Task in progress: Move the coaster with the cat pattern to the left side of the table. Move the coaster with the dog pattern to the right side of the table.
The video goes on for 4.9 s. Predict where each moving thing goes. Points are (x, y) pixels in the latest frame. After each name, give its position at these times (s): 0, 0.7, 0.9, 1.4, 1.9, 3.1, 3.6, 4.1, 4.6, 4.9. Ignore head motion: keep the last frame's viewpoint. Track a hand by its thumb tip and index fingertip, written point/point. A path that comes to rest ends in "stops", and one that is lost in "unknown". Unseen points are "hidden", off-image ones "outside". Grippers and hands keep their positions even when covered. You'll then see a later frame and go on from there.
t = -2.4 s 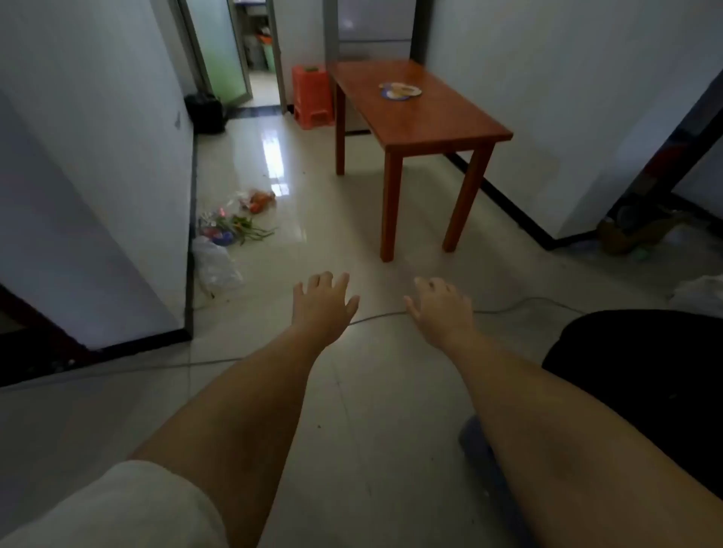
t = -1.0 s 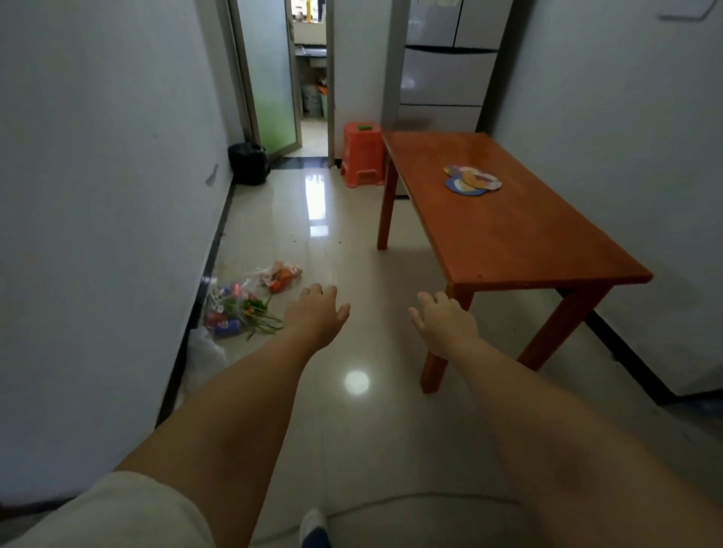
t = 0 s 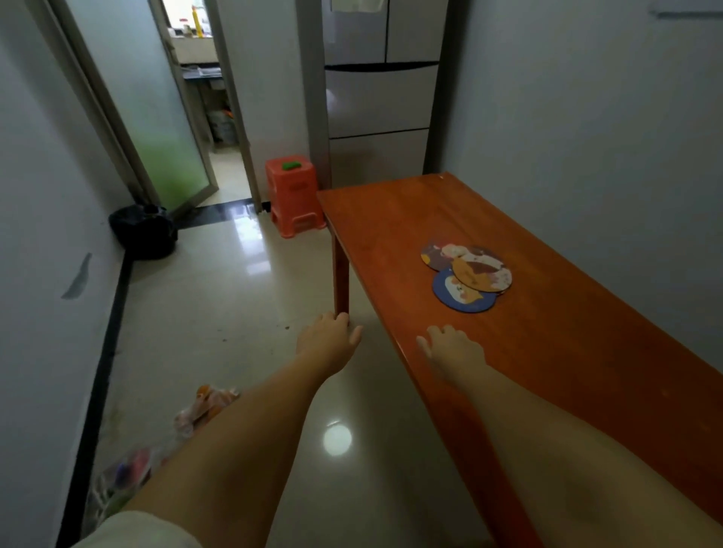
orange cat Meow coaster: (482, 270) (482, 270) (482, 270) (480, 277) (475, 261) (375, 222) stops
blue dog coaster: (463, 290) (463, 290) (463, 290) (463, 290) (463, 290) (463, 290) (463, 290) (463, 290) (463, 289) (480, 323)
left hand: (359, 326)/(345, 320) (420, 251)/(416, 249) (447, 260)/(446, 259) (463, 255)/(459, 261) (456, 251)/(451, 241) (368, 208)/(367, 209) (422, 228)/(424, 230) (455, 267)/(452, 272) (453, 273)/(447, 263) (469, 300)/(464, 290)
right hand: (419, 334)/(430, 336) (469, 288)/(475, 293) (491, 286)/(501, 297) (506, 289)/(514, 298) (504, 272)/(504, 276) (395, 229)/(401, 232) (451, 261)/(465, 264) (489, 313)/(498, 322) (493, 311)/(491, 310) (518, 355)/(516, 357)

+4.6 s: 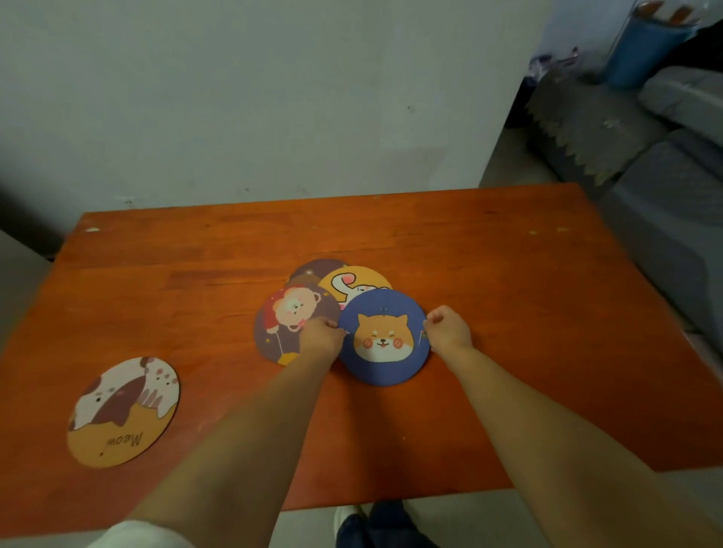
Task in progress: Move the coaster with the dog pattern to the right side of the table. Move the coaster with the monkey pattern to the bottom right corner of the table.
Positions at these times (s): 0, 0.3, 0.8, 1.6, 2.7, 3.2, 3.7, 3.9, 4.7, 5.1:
blue dog coaster: (384, 337) (460, 351) (522, 380) (521, 373) stops
purple monkey coaster: (296, 324) (296, 324) (296, 324) (296, 324) (446, 308) (709, 336) (721, 276) (715, 255) (619, 273) (596, 284)
left hand: (342, 333)/(336, 338) (414, 342)/(411, 347) (469, 373)/(476, 379) (289, 326)/(282, 329) (400, 294)/(402, 300) (649, 314)/(648, 319) (669, 263)/(663, 267) (666, 248)/(669, 252) (598, 303)/(622, 304) (588, 322)/(614, 318)
right hand: (427, 319)/(427, 321) (506, 332)/(503, 334) (555, 361)/(558, 362) (391, 301)/(390, 305) (483, 296)/(487, 300) outside outside outside (607, 243)/(599, 245) (570, 257)/(571, 256)

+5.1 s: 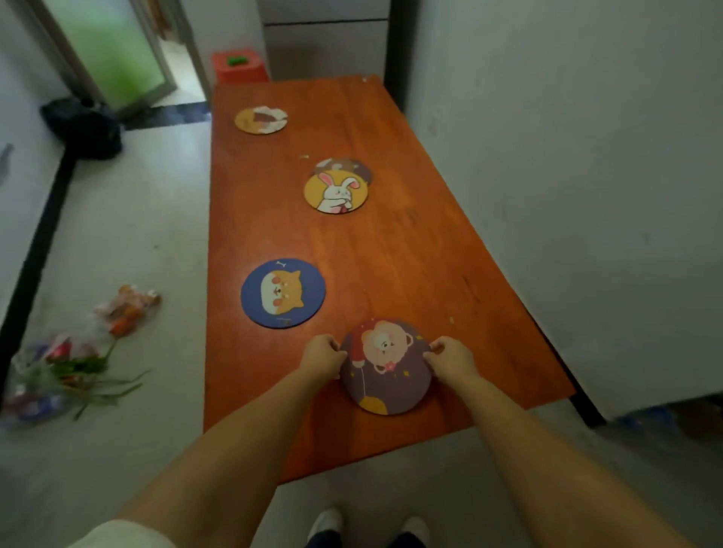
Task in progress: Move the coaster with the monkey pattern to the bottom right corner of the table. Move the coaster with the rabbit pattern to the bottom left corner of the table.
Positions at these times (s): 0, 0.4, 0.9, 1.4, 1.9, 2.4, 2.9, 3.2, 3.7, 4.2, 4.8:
yellow rabbit coaster: (336, 191) (336, 191) (336, 191) (336, 191) (336, 191) (336, 191) (336, 191) (336, 191) (336, 191) (338, 192) (377, 218)
left hand: (340, 354)/(336, 357) (342, 360)/(333, 356) (370, 290)/(361, 294) (488, 271)/(475, 277) (622, 247)/(608, 258) (570, 192)/(573, 202) (481, 156)/(479, 170) (424, 171)/(430, 184) (334, 202)/(335, 213) (333, 217)/(335, 221) (380, 249)/(382, 239)
right hand: (425, 352)/(429, 357) (418, 355)/(429, 352) (458, 298)/(465, 305) (582, 295)/(582, 308) (710, 262)/(705, 272) (645, 190)/(641, 200) (526, 138)/(524, 147) (449, 140)/(447, 147) (350, 155)/(351, 162) (334, 172)/(337, 163) (355, 201)/(357, 198)

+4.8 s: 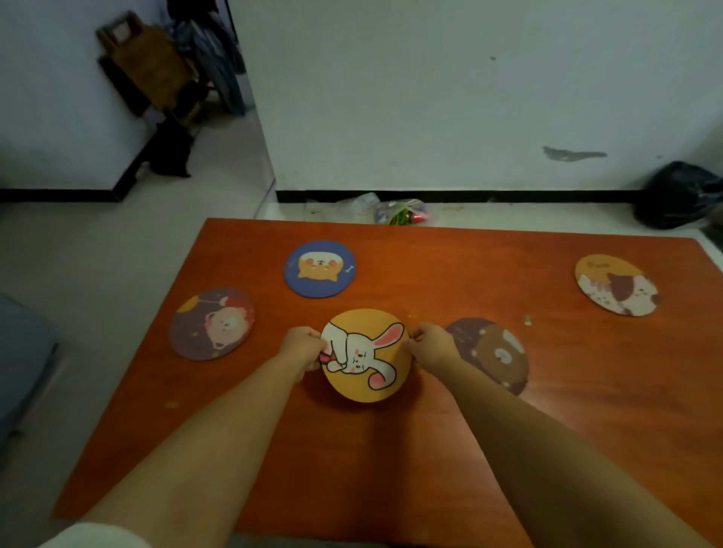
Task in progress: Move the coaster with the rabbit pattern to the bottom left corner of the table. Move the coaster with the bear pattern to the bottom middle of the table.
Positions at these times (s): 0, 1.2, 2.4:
yellow rabbit coaster: (365, 355) (306, 418) (306, 418)
brown bear coaster: (486, 358) (486, 358) (540, 365)
left hand: (323, 348)/(325, 345) (350, 351)/(342, 347) (493, 342)/(499, 345)
right hand: (406, 340)/(411, 345) (450, 368)/(456, 370) (580, 362)/(588, 368)

